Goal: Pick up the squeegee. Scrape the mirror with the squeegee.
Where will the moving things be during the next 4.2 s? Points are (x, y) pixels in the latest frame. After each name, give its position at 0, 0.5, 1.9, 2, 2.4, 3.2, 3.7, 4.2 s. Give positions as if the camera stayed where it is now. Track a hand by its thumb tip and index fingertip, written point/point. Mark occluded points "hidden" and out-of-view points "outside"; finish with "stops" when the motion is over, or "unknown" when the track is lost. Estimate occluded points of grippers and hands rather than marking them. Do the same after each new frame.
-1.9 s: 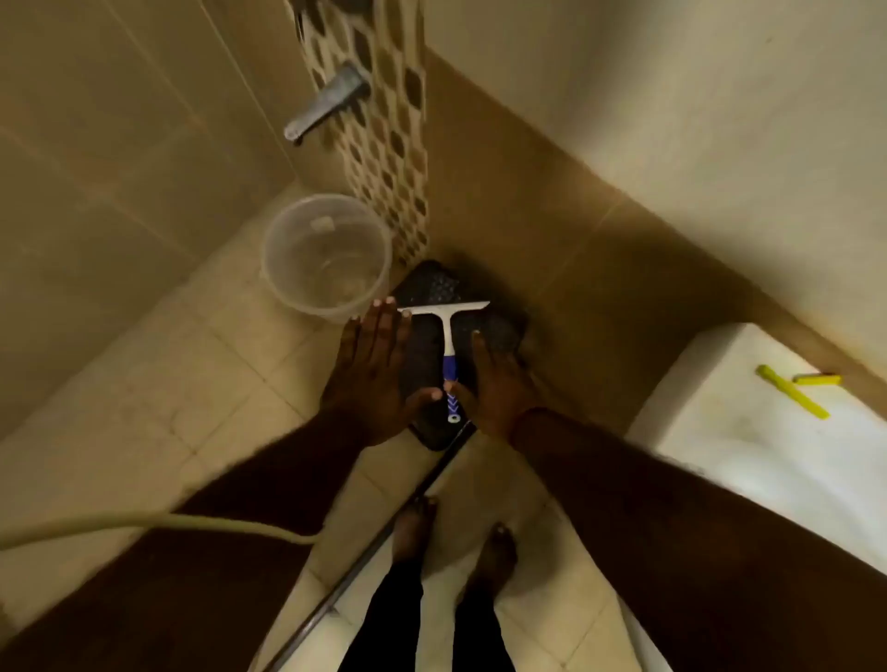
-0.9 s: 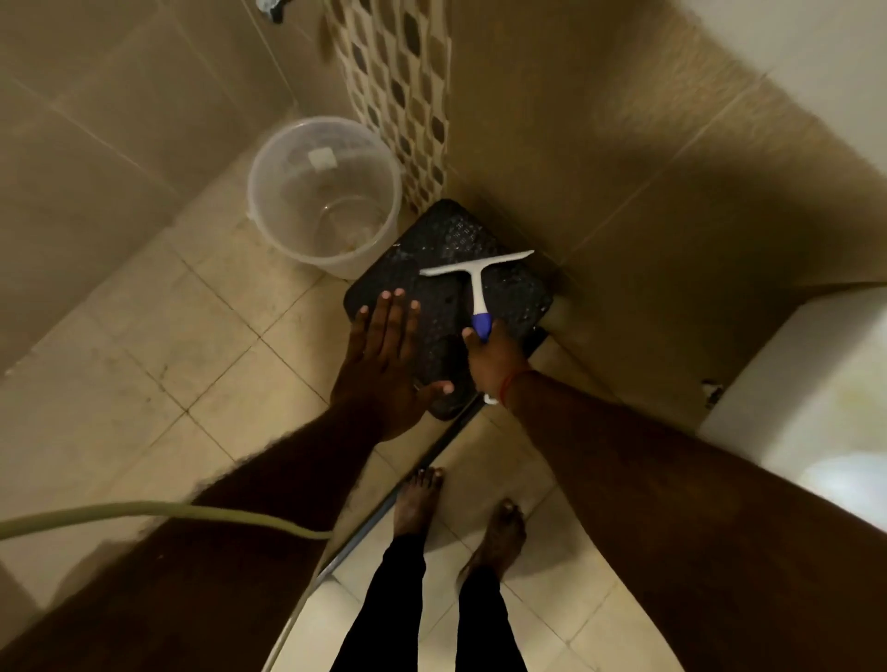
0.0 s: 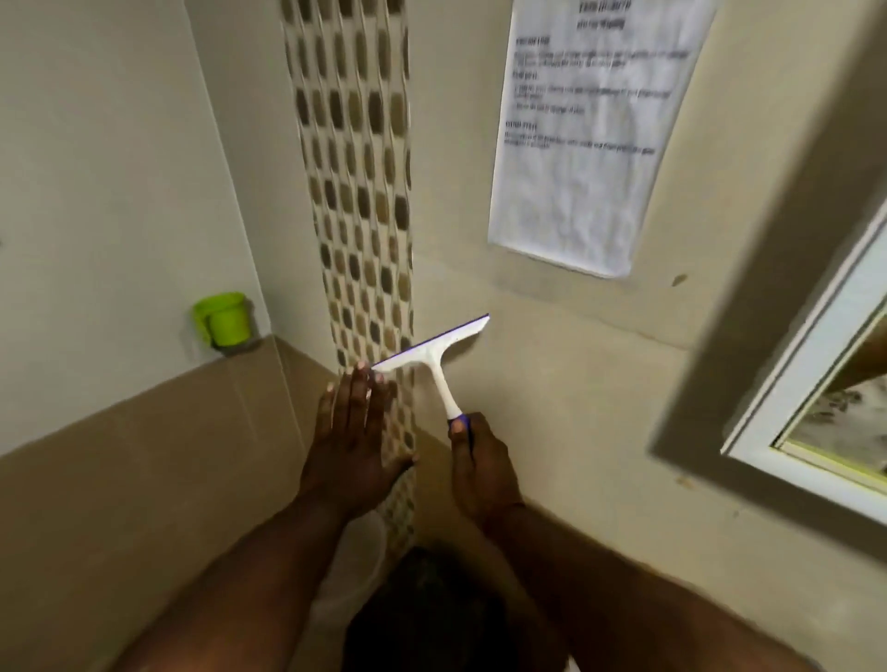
white squeegee with blue grip: (441, 380) (483, 108) hidden hidden hidden hidden outside outside
left hand: (416, 455)/(374, 379) (427, 273)/(352, 148) outside outside outside outside outside (762, 468)/(857, 276)
right hand: (461, 420)/(455, 434) (497, 184)/(486, 221) unknown

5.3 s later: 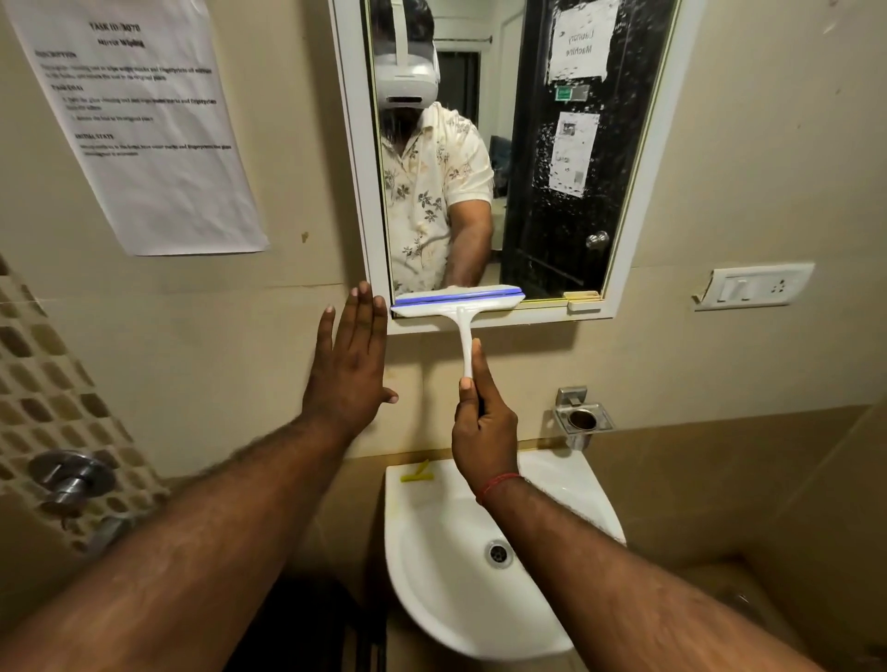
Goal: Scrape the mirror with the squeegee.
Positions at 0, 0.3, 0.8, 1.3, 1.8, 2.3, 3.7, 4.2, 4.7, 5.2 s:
white squeegee with blue grip: (466, 337) (468, 336) (564, 161) outside outside outside (559, 258) (540, 318) (548, 312) (623, 43)
left hand: (396, 397)/(371, 295) (394, 399)/(373, 297) (388, 279)/(356, 109) (382, 155)/outside (378, 165)/outside (378, 175)/outside (387, 391)/(374, 268) (395, 421)/(378, 310) (377, 416)/(373, 304) (400, 185)/outside
right hand: (470, 379)/(480, 342) (469, 374)/(479, 336) (557, 207)/(576, 152) outside outside outside (558, 297)/(570, 244) (540, 357)/(549, 308) (553, 342)/(557, 299) (616, 85)/(645, 3)

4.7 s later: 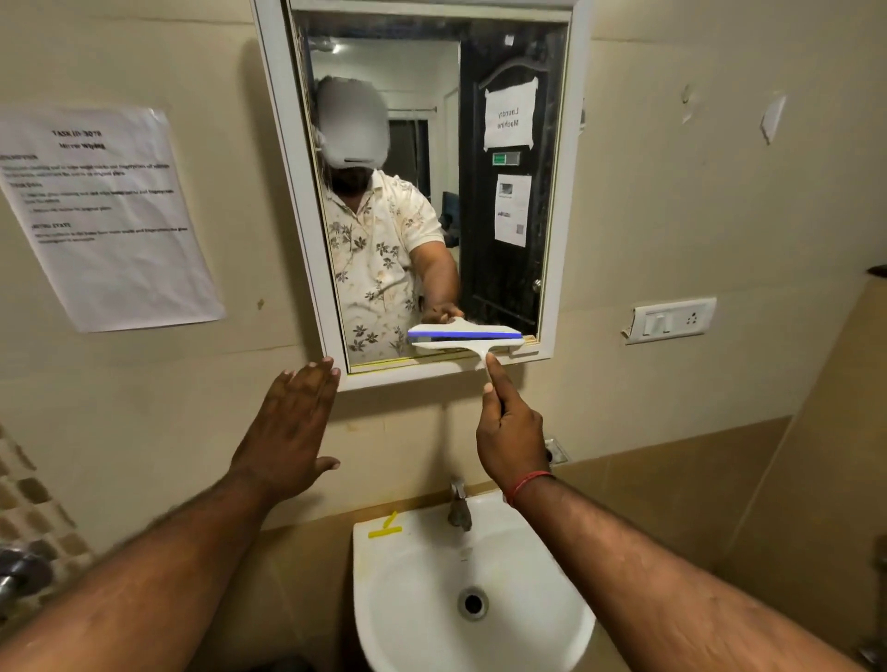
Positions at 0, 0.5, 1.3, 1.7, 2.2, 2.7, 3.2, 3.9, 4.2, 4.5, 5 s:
white squeegee with blue grip: (486, 360) (512, 151) (515, 36) (517, 52) (513, 119) (507, 240) (503, 333) (501, 368) (505, 358) (480, 248) (409, 29)
left hand: (336, 472)/(327, 364) (344, 261)/(281, 80) (347, 257)/(272, 70) (343, 253)/(284, 90) (344, 288)/(304, 142) (335, 377)/(320, 247) (332, 407)/(327, 302) (340, 449)/(340, 345) (340, 467)/(325, 347) (342, 335)/(301, 193) (329, 208)/outside
right hand: (493, 387)/(493, 348) (511, 180)/(524, 123) (512, 59)/(528, 2) (510, 76)/(527, 18) (505, 149)/(521, 96) (504, 268)/(517, 224) (501, 362)/(512, 324) (505, 401)/(509, 358) (504, 380)/(502, 343) (479, 270)/(480, 226) (402, 46)/outside

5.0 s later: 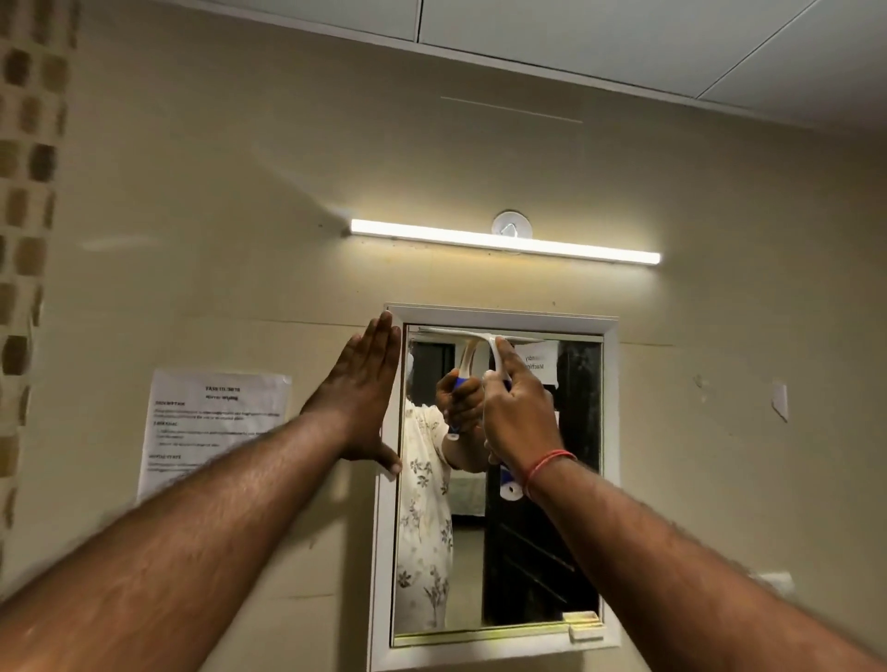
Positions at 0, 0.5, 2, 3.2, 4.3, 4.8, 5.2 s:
white squeegee with blue grip: (496, 356) (488, 361) (475, 410) (475, 666) (488, 535) (438, 396) (434, 394)
left hand: (414, 473)/(386, 321) (400, 483)/(387, 327) (389, 559)/(382, 415) outside/(377, 593) (420, 593)/(397, 454) (398, 469)/(391, 321) (398, 464)/(390, 324)
right hand: (491, 367)/(494, 331) (485, 375)/(497, 334) (471, 437)/(483, 389) outside/(487, 651) (492, 568)/(497, 517) (479, 422)/(441, 380) (467, 402)/(431, 379)

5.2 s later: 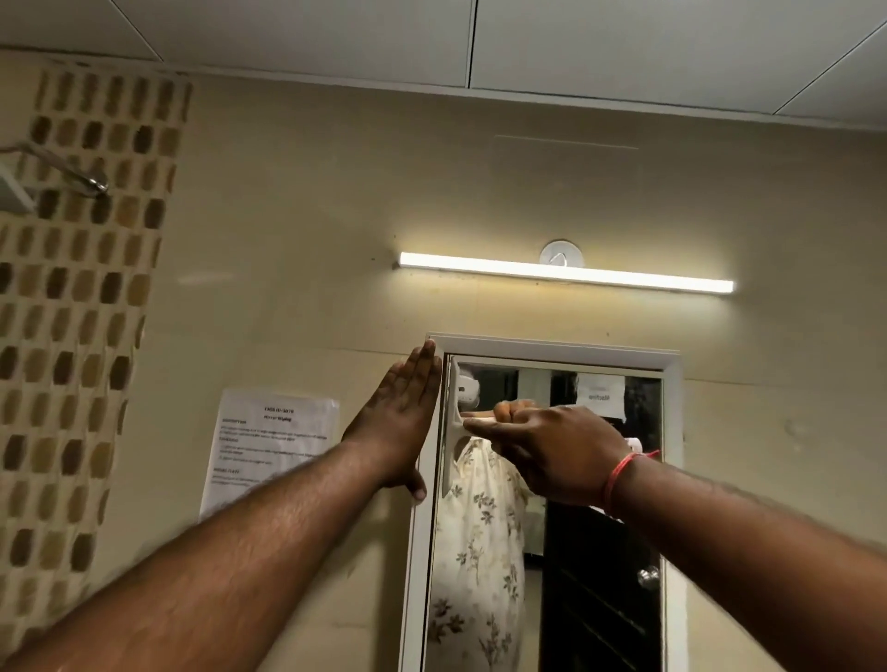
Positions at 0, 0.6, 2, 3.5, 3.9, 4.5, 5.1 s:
white squeegee with blue grip: (467, 425) (471, 434) (537, 440) (692, 453) (655, 490) (489, 569) (458, 569)
left hand: (433, 496)/(428, 352) (434, 501)/(431, 359) (437, 516)/(431, 378) unknown
right hand: (501, 436)/(465, 410) (493, 450)/(465, 426) (566, 449)/(521, 421) (728, 466)/(689, 435) (696, 508)/(655, 470) (515, 597)/(480, 556) (490, 600)/(455, 553)

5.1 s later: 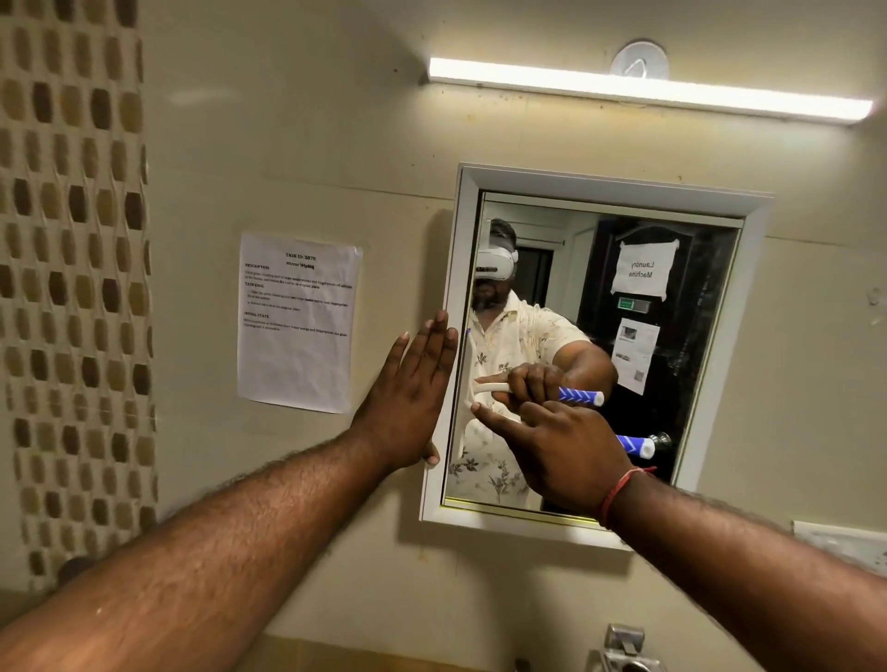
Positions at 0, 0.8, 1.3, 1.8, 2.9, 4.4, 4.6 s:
white squeegee with blue grip: (481, 410) (488, 411) (581, 416) (641, 429) (665, 447) (483, 364) (486, 366)
left hand: (454, 462)/(445, 328) (450, 468)/(443, 339) (452, 474)/(447, 339) (452, 479)/(448, 344) (453, 480)/(445, 349) (445, 485)/(437, 367) (446, 487)/(437, 367)
right hand: (511, 438)/(479, 396) (511, 432)/(479, 396) (611, 444)/(570, 401) (662, 459)/(632, 417) (702, 477)/(664, 432) (500, 380)/(467, 347) (504, 382)/(473, 349)

